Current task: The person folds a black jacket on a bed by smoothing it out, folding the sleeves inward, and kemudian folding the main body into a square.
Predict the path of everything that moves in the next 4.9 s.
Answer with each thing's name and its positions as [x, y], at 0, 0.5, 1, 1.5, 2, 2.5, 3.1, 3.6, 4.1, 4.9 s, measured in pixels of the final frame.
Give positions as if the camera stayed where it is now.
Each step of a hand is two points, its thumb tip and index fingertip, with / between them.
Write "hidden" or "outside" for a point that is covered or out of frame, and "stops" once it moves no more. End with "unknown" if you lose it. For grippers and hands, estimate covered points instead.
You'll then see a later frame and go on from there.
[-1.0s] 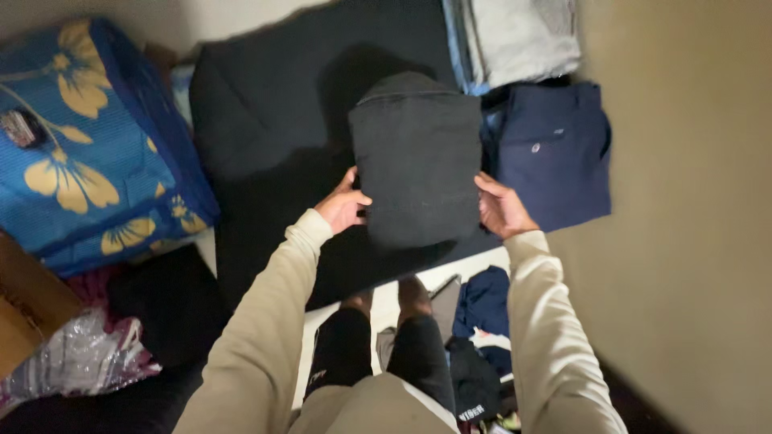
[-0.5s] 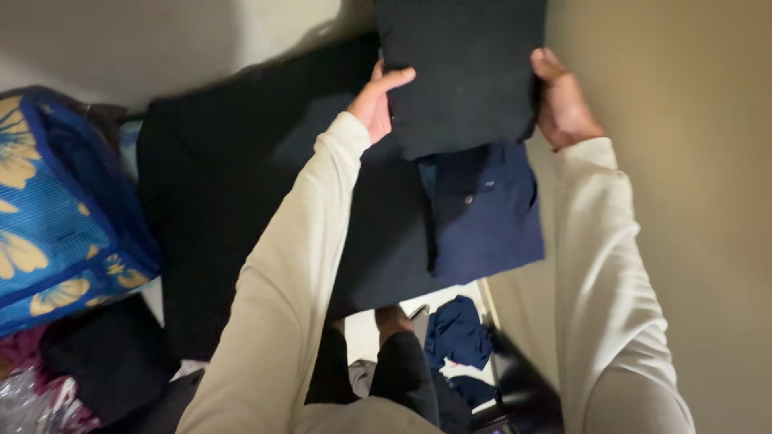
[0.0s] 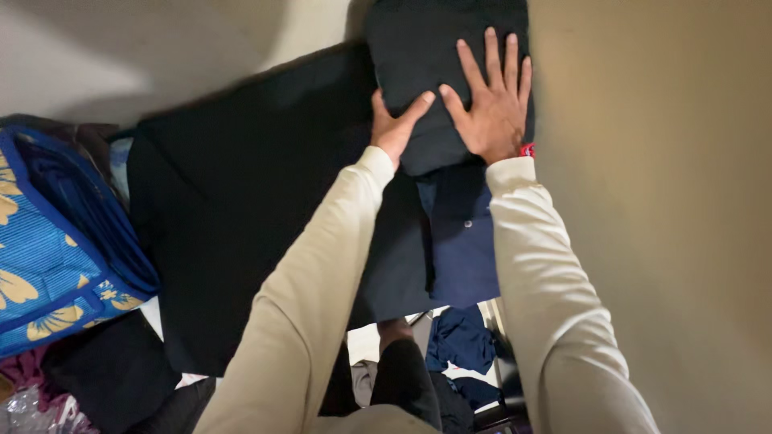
folded black jacket: [451, 78] [468, 76] [454, 77] [440, 79] [446, 74] [593, 52] stops
left hand: [428, 97]/[400, 80] [411, 112]/[424, 110] [330, 72]/[374, 73] [446, 173]/[439, 79] [448, 164]/[442, 71] [383, 310]/[358, 215] outside outside outside outside
right hand: [442, 88]/[462, 38] [455, 98]/[493, 43] [444, 124]/[471, 64] [439, 93]/[464, 35] [446, 86]/[463, 29] [468, 231]/[520, 170] outside outside outside outside

